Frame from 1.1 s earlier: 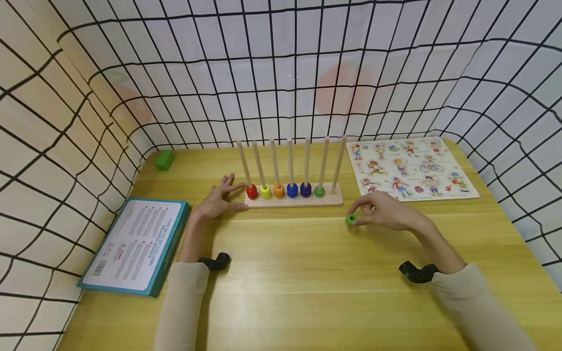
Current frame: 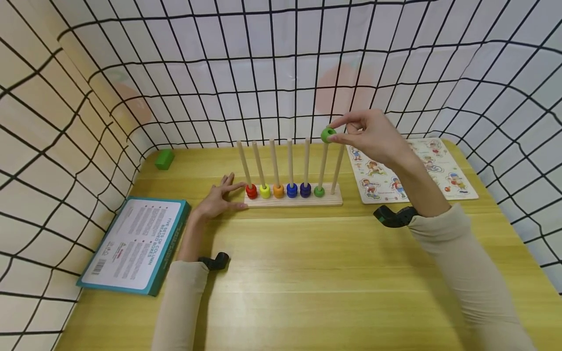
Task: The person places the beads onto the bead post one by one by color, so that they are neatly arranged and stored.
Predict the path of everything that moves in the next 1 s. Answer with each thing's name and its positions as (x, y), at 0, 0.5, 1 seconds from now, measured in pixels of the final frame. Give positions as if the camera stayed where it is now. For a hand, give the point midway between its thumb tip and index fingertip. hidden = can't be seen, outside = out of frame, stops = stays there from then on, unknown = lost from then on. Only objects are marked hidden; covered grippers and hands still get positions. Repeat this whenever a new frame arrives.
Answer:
green bead: (328, 135) (325, 140) (319, 187)

